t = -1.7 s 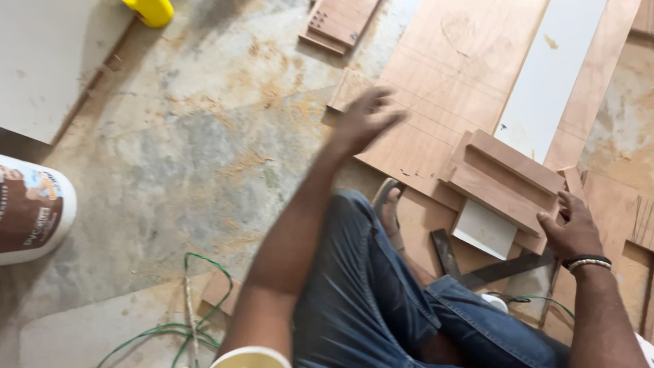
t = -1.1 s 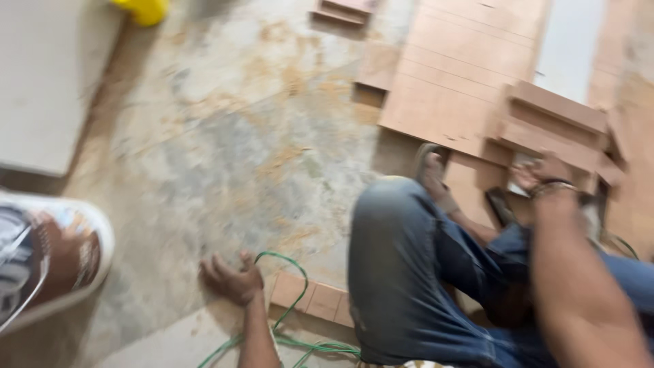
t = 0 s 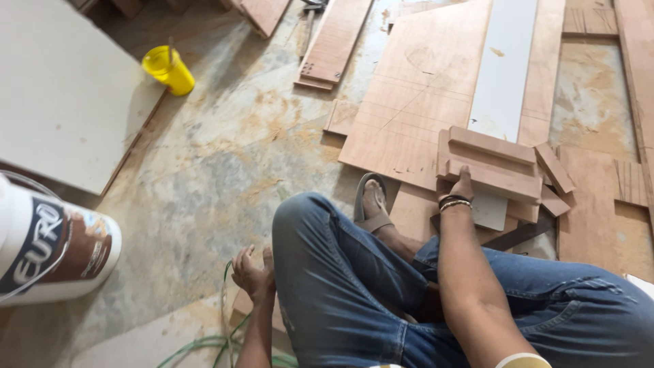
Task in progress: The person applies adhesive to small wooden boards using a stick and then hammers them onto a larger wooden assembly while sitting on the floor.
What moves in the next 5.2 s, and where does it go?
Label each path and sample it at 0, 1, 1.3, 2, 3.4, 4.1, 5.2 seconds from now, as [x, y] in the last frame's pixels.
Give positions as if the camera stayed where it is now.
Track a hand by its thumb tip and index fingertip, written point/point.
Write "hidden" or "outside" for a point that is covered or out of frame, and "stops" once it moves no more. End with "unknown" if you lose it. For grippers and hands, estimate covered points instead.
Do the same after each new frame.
wide plywood base board: [489, 166] [311, 66] [288, 74] [259, 151] [250, 124] stops
narrow plywood strip: [494, 180] [358, 104] [308, 76] [272, 155] [258, 127] stops
narrow plywood strip: [492, 145] [324, 88] [267, 68] [245, 142] [241, 119] stops
yellow plastic glue cup: [169, 70] [169, 70] [169, 70] [169, 70] [169, 70] [169, 70] [191, 87]
wooden glue stick: [171, 53] [171, 53] [171, 53] [171, 53] [171, 53] [171, 53] [207, 39]
wooden-handled hammer: [309, 26] hidden hidden hidden [352, 45] hidden [287, 62]
plastic packet of nails: hidden hidden hidden hidden [333, 44] [317, 62] [257, 89]
left hand: [268, 251]/[251, 248] [266, 336]/[239, 333] [268, 325]/[242, 320] [272, 324]/[252, 327] [251, 124]/[232, 126] [248, 107]/[219, 113] [203, 91]/[163, 87]
right hand: [467, 164]/[461, 165] [348, 64]/[345, 75] [316, 88]/[320, 98] [279, 179]/[286, 189] [339, 48]/[340, 39] [303, 69]/[302, 60] [301, 70]/[298, 65]

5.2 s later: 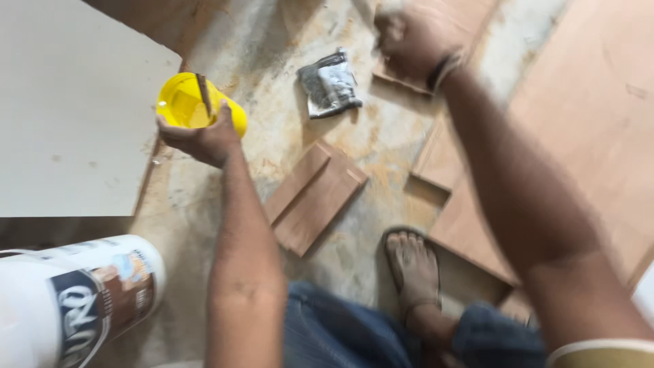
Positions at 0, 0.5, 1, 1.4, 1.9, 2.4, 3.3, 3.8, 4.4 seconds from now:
yellow plastic glue cup: [199, 106] [226, 158] [213, 150] [206, 173] [190, 209] [252, 287] [254, 296] [277, 240] [279, 230]
wooden glue stick: [204, 95] [242, 146] [222, 102] [219, 140] [202, 197] [282, 314] [274, 287] [308, 231] [298, 255]
wooden-handled hammer: [368, 18] [427, 47] [566, 115] [465, 111] [471, 121] [473, 122] [451, 132] stops
left hand: [221, 99]/[153, 113] [260, 164]/[155, 159] [253, 163]/[123, 122] [243, 186]/[111, 150] [217, 223]/[122, 193] [287, 306]/[215, 310] [279, 314]/[213, 317] [296, 268]/[255, 253] [309, 265]/[247, 242]
right hand: [398, 63]/[392, 44] outside [640, 123]/[582, 55] [540, 110]/[492, 54] [518, 108]/[491, 90] [498, 124]/[490, 96] [279, 302]/[272, 293] [329, 221]/[319, 221] [310, 257]/[301, 251]

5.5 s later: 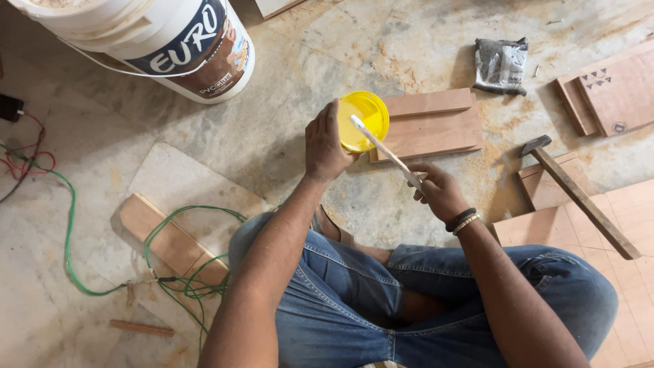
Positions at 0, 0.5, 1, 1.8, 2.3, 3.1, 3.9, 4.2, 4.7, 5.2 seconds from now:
narrow plywood strip: [427, 142] [427, 142] [450, 130] [453, 137] [397, 130] [379, 117] [354, 103] [349, 103] [347, 105] [396, 128]
yellow plastic glue cup: [361, 122] [337, 119] [330, 112] stops
wooden glue stick: [388, 153] [452, 100] [640, 103] [626, 113] [460, 113] [422, 128] [400, 154] [398, 167] [404, 190] [427, 131]
left hand: [364, 147]/[334, 99] [346, 149]/[301, 106] [430, 171]/[428, 139] [419, 128]/[459, 146] [382, 122]/[408, 130] [358, 110]/[388, 113] [336, 98]/[367, 94] [331, 97]/[361, 92] [330, 97]/[358, 93] [378, 120]/[405, 131]
right hand: [421, 182]/[408, 168] [485, 148]/[460, 148] [648, 129]/[601, 123] [605, 141]/[587, 134] [473, 149]/[475, 125] [449, 156]/[448, 132] [437, 174]/[427, 155] [441, 180]/[426, 166] [444, 192]/[432, 191] [462, 158]/[451, 155]

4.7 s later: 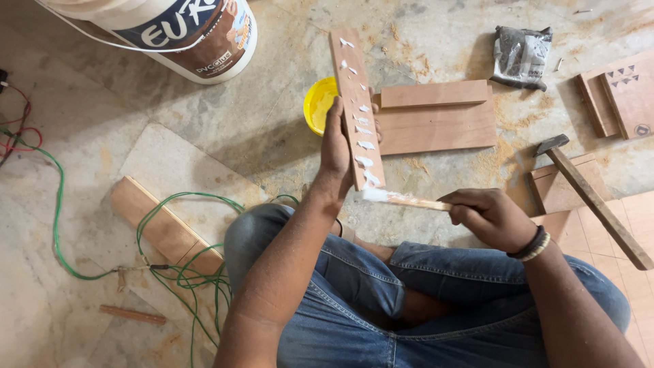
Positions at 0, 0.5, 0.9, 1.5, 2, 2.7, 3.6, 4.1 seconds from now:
narrow plywood strip: [357, 110] [410, 139] [415, 143] [400, 135] [406, 136] [324, 101] [446, 165] [446, 161]
wooden glue stick: [414, 201] [442, 139] [460, 120] [428, 142] [440, 137] [380, 136] [348, 147] [348, 147]
left hand: [337, 99]/[369, 92] [390, 126]/[418, 137] [400, 129]/[428, 138] [384, 121]/[410, 124] [391, 124]/[415, 131] [308, 97]/[328, 87] [438, 183]/[442, 156] [437, 176]/[442, 146]
right hand: [458, 206]/[445, 203] [480, 171]/[468, 166] [484, 163]/[472, 162] [467, 172]/[453, 175] [473, 168]/[457, 171] [403, 129]/[407, 131] [523, 178]/[520, 166] [538, 170]/[532, 159]

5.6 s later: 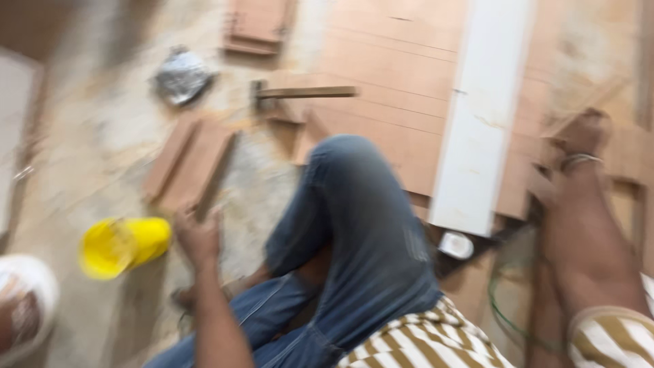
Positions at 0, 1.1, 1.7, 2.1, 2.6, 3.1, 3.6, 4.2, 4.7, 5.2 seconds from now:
narrow plywood strip: [209, 169] [205, 182] [208, 182] [210, 183] [211, 182] [202, 188] stops
narrow plywood strip: [171, 156] [171, 156] [171, 156] [171, 156] [171, 156] [172, 163] [177, 168] [157, 183] [173, 172] [170, 167]
small plywood block: [585, 109] [211, 134] [208, 141] [210, 142] [200, 137] [201, 137] [203, 137] [203, 136] [198, 134] [200, 125]
left hand: [218, 210]/[192, 205] [214, 197]/[186, 182] [215, 197]/[190, 184] [216, 197]/[193, 183] [220, 195]/[193, 183] [184, 176]/[159, 161] [192, 171]/[167, 153] [179, 161]/[167, 154] [173, 152]/[164, 147] [167, 146]/[160, 144]
right hand: [520, 104]/[535, 87] [215, 135]/[215, 126] [216, 147]/[218, 138] [218, 148]/[219, 140] [211, 147]/[214, 141] [213, 148]/[223, 148] [215, 143]/[220, 143] [205, 139]/[209, 134] [204, 140]/[210, 134] [204, 130]/[204, 126]

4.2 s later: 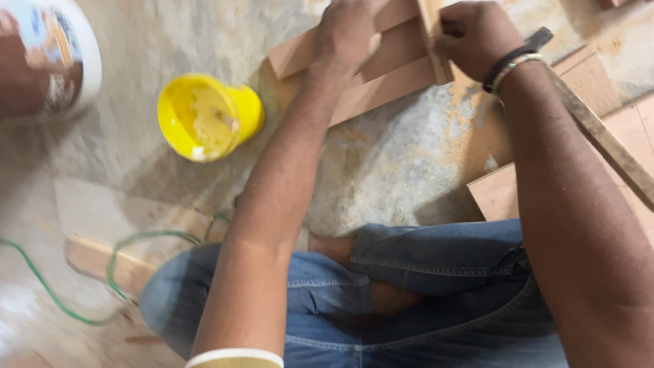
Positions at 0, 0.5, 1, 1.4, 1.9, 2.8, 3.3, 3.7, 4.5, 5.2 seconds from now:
narrow plywood strip: [376, 93] [376, 93] [376, 93] [376, 93] [391, 82] [399, 86] [393, 83] [392, 84] [393, 83] [386, 94]
narrow plywood strip: [327, 39] [347, 35] [353, 33] stops
small plywood block: [434, 36] [430, 27] [445, 17] [439, 28] [439, 11] [448, 23] [440, 17] [437, 13] [435, 15] [435, 25]
left hand: [373, 34]/[366, 14] [374, 16]/outside [381, 10]/outside [396, 20]/outside [380, 111]/[361, 71] [377, 113]/[372, 78] [377, 111]/[370, 76] [373, 112]/[364, 77] [375, 111]/[365, 77] [372, 120]/[368, 88]
right hand: [436, 44]/[442, 38] [432, 43]/[442, 38] [446, 31]/[445, 19] [443, 42]/[447, 36] [452, 42]/[452, 52] [457, 54]/[457, 58] [444, 58]/[451, 58] [445, 61]/[454, 57] [440, 60]/[449, 57] [431, 73]/[445, 66]

